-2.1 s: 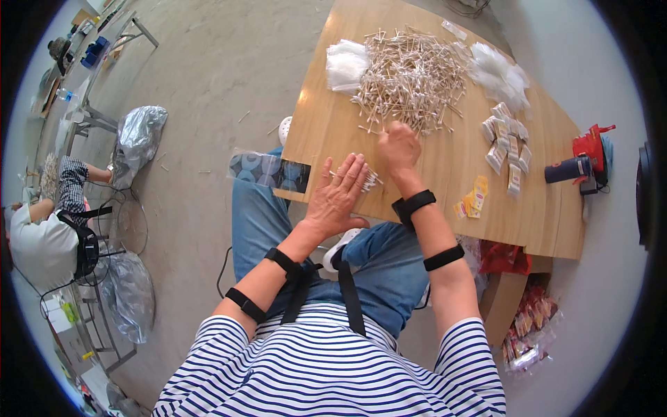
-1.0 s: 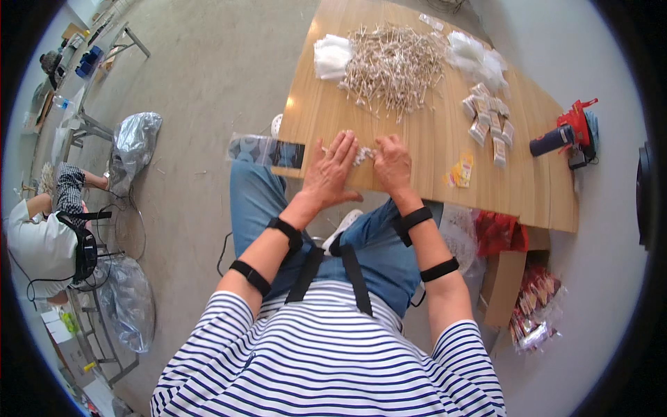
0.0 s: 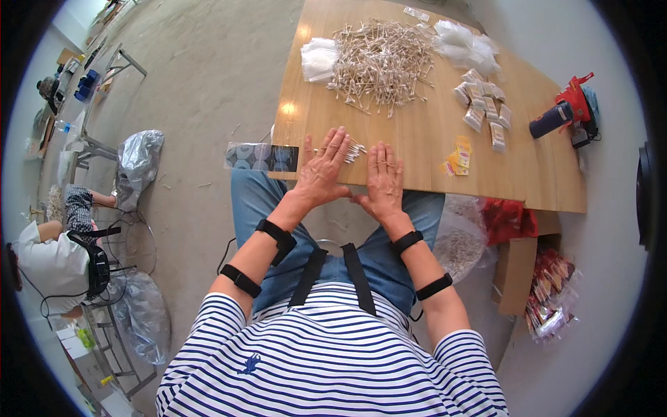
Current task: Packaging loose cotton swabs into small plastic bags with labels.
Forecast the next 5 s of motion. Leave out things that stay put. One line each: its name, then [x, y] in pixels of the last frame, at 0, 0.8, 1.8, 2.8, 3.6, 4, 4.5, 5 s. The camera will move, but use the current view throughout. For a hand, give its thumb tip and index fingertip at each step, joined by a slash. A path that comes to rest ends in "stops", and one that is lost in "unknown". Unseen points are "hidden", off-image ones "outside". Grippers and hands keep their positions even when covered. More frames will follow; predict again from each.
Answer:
small bunch of cotton swabs: [349, 152] [346, 160] [327, 160] [327, 160] [326, 160] [326, 158] [325, 157] [318, 158]
left hand: [347, 195]/[346, 137] [342, 193]/[340, 142] [319, 143]/[322, 129] [313, 199]/[321, 155] [320, 209]/[306, 161] [320, 169]/[307, 135] [316, 140]/[317, 125] [311, 141]/[311, 127]
right hand: [353, 199]/[375, 149] [347, 189]/[355, 147] [333, 194]/[334, 146] [333, 194]/[333, 144] [333, 199]/[333, 144] [331, 200]/[333, 145] [325, 201]/[331, 145] [319, 201]/[324, 146]

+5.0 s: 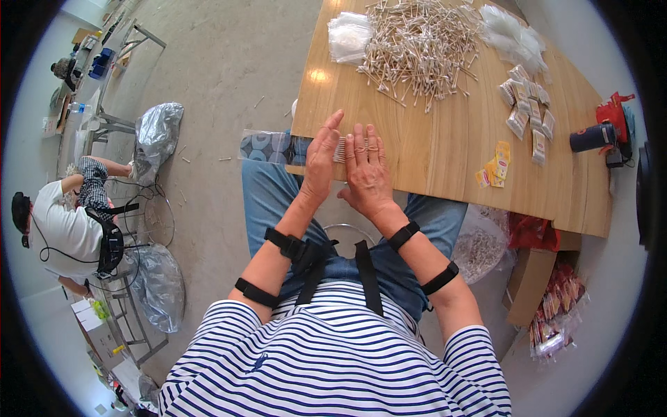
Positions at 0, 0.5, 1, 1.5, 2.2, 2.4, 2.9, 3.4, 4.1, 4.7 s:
left hand: [336, 132]/[338, 114] [345, 190]/[344, 132] [342, 188]/[345, 135] [341, 183]/[344, 134] [341, 138]/[336, 113] [335, 132]/[340, 114] [328, 182]/[339, 136] [331, 183]/[339, 133] [335, 191]/[340, 134] [344, 201]/[349, 157]
right hand: [342, 193]/[351, 135] [348, 181]/[352, 132] [360, 218]/[373, 159] [357, 214]/[371, 154] [349, 194]/[354, 135] [340, 195]/[354, 137] [345, 184]/[354, 136] [385, 160]/[408, 128] [496, 162]/[504, 172] [509, 168]/[508, 172]

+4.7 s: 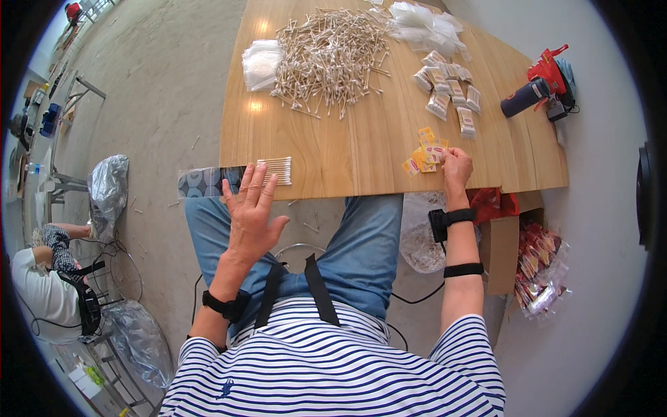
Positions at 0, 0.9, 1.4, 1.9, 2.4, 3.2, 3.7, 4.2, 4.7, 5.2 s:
yellow paper label: [435, 153] [288, 197] [265, 175] [273, 171] stops
small clear plastic bag: [200, 182] [200, 182] [200, 182] [200, 182] [200, 182] [200, 182] [200, 182] [200, 182] [200, 182] [217, 181]
left hand: [281, 220]/[275, 178] [280, 200]/[268, 191] [273, 183]/[264, 178] [264, 196]/[256, 192] [265, 187]/[259, 180] [271, 178]/[264, 170] [273, 176]/[268, 166] [259, 159]/[260, 150] [245, 153]/[263, 141] [225, 180]/[211, 171]
right hand: [443, 151]/[442, 155] [298, 186]/[301, 186] [283, 165]/[288, 165] [287, 163]/[294, 166] [287, 219]/[281, 157] [286, 217]/[282, 160] unknown

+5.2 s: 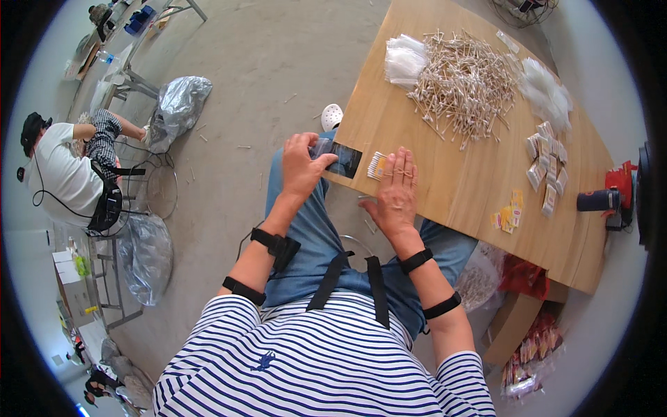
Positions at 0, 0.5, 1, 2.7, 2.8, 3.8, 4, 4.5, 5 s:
small bunch of cotton swabs: [382, 168] [383, 168] hidden hidden [325, 148] [322, 156] [323, 154] [324, 154] [331, 155]
yellow paper label: [384, 166] [384, 166] hidden hidden hidden hidden [324, 152] [325, 152] [332, 154]
small clear plastic bag: [319, 150] [321, 153] [320, 153] [288, 142] [287, 142] [300, 142] stops
left hand: [327, 153]/[316, 138] [327, 153]/[323, 141] [324, 149]/[323, 141] [325, 140]/[321, 135] [319, 141]/[314, 136] [321, 141]/[321, 139] [314, 140]/[320, 137] [316, 139]/[320, 137] [321, 140]/[320, 139]

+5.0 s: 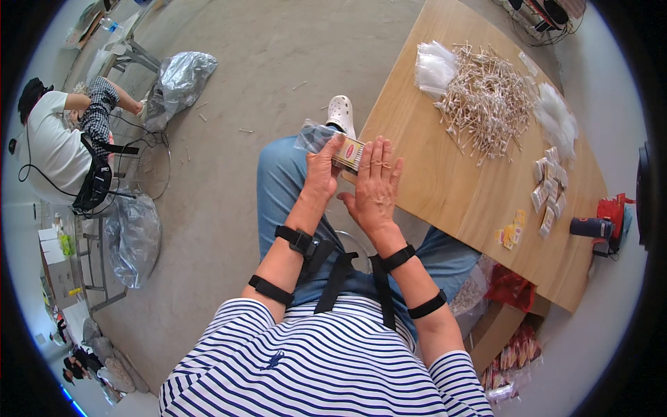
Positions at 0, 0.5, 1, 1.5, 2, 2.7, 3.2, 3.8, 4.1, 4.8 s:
large pile of loose cotton swabs: [487, 100] [487, 100] [487, 100] [487, 100] [487, 100] [487, 100] [487, 100] [494, 101] [495, 107] [503, 106]
left hand: [340, 137]/[338, 135] [343, 138]/[339, 134] [334, 133]/[332, 133] [337, 133]/[334, 132] [337, 133]/[335, 132] [336, 132]/[334, 130] [336, 132]/[335, 130] [321, 152]/[327, 154] [340, 189]/[338, 185] [450, 136]/[457, 112]
right hand: [344, 195]/[371, 144] [340, 187]/[358, 144] stops

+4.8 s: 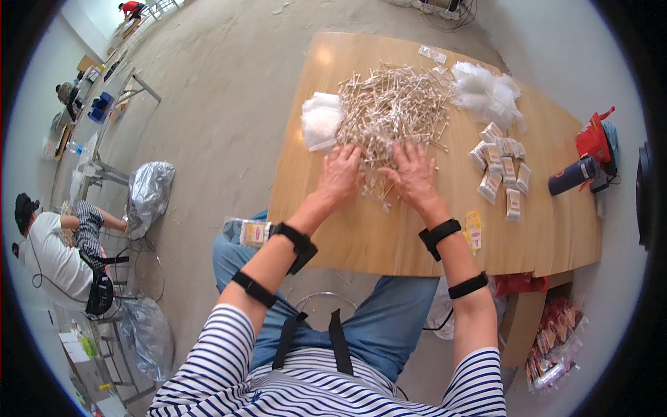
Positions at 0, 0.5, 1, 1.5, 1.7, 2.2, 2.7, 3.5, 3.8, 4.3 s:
small clear plastic bag: hidden [434, 76] [434, 76] [434, 76] [434, 76] [434, 76] [430, 76] [413, 102] [394, 115] [383, 138]
large pile of loose cotton swabs: [393, 120] [379, 127] [379, 134] [381, 123] [383, 131] [382, 139] stops
left hand: [360, 174]/[358, 148] [332, 192]/[327, 175] [335, 197]/[329, 181] [334, 194]/[329, 179] [336, 193]/[331, 179] [334, 196]/[329, 181] [332, 200]/[328, 184] [336, 195]/[331, 180] stops
right hand: [384, 173]/[396, 145] [408, 107]/[418, 85] [393, 100]/[395, 71] [376, 129]/[385, 106] [423, 103]/[436, 94] [429, 106]/[433, 102] [431, 86]/[434, 72] [423, 107]/[424, 109] [409, 121]/[410, 119] [404, 131]/[397, 109]

